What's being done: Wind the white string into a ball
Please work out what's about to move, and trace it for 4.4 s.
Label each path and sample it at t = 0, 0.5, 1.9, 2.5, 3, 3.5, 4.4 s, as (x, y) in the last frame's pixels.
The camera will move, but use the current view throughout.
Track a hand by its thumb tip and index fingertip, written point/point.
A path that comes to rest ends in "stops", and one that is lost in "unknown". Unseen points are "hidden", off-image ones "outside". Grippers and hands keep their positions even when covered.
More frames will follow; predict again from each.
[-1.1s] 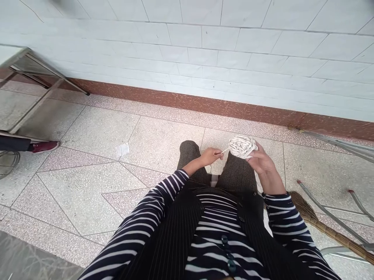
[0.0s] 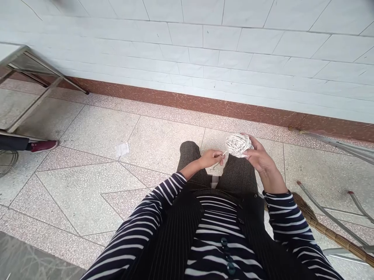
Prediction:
white string ball: (238, 145) (258, 127) (230, 163) (226, 161) (233, 163) (228, 159) (223, 163)
left hand: (226, 158)/(224, 163) (225, 161)/(224, 166) (223, 152)/(224, 155) (223, 157)/(221, 160) (218, 154)/(216, 159) (222, 155)/(221, 157) (223, 149)/(221, 152)
right hand: (241, 152)/(242, 136) (247, 137)/(262, 119) (233, 165)/(230, 151) (227, 165)/(227, 154) (241, 169)/(234, 154) (229, 163)/(230, 152) (227, 169)/(224, 156)

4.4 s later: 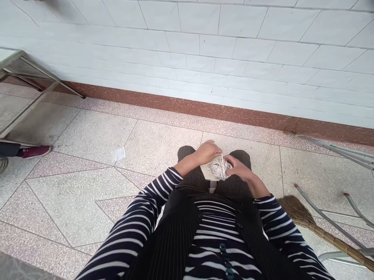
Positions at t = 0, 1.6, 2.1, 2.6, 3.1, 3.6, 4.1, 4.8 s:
white string ball: (220, 168) (240, 122) (228, 153) (243, 144) (227, 168) (246, 153) (222, 181) (224, 176)
left hand: (220, 154)/(219, 157) (232, 146)/(237, 146) (218, 141)/(213, 148) (224, 167)/(218, 173) (230, 155)/(229, 157) (225, 164)/(226, 169) (219, 153)/(218, 158) (225, 164)/(220, 168)
right hand: (225, 174)/(222, 161) (234, 136)/(243, 109) (225, 158)/(228, 146) (238, 151)/(245, 139) (233, 173)/(223, 162) unknown

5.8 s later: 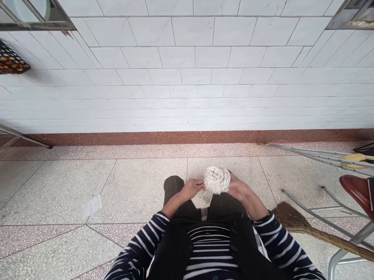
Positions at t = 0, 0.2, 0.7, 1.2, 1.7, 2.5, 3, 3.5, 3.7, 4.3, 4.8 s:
white string ball: (217, 180) (221, 173) (222, 174) (212, 199) (227, 169) (213, 165) (210, 190) (206, 199) (213, 193) (206, 199) (211, 187)
left hand: (206, 187)/(205, 194) (209, 192)/(206, 199) (209, 187)/(208, 195) (207, 185)/(206, 190) (211, 194)/(208, 203) (208, 197)/(204, 204) (201, 176)/(202, 181) (200, 186)/(201, 189) (201, 182)/(202, 187) (202, 183)/(202, 187) (204, 188)/(203, 194)
right hand: (222, 186)/(216, 172) (218, 178)/(220, 165) (223, 179)/(219, 167) (218, 203)/(208, 191) (223, 174)/(227, 161) (212, 172)/(214, 156) (216, 199)/(209, 179) (211, 204)/(206, 189) (217, 200)/(209, 185) (212, 203)/(205, 191) (212, 191)/(211, 178)

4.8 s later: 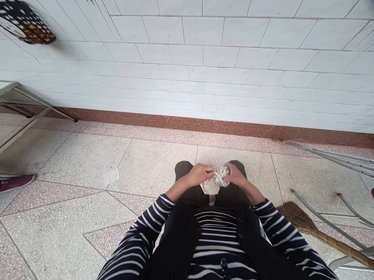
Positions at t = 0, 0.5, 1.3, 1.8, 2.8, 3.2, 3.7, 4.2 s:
white string ball: (222, 175) (217, 173) (216, 182) (229, 158) (222, 176) (219, 170) (223, 182) (218, 186)
left hand: (215, 175)/(214, 180) (212, 178)/(214, 180) (212, 169)/(212, 174) (217, 183)/(213, 193) (213, 180)/(213, 186) (217, 182)/(213, 189) (223, 177)/(222, 170) (221, 180)/(219, 174)
right hand: (224, 179)/(223, 166) (221, 183)/(218, 159) (219, 190)/(213, 173) (225, 165)/(231, 152) (227, 184)/(220, 166) (220, 180)/(223, 164) (223, 191)/(225, 174) (219, 195)/(220, 176)

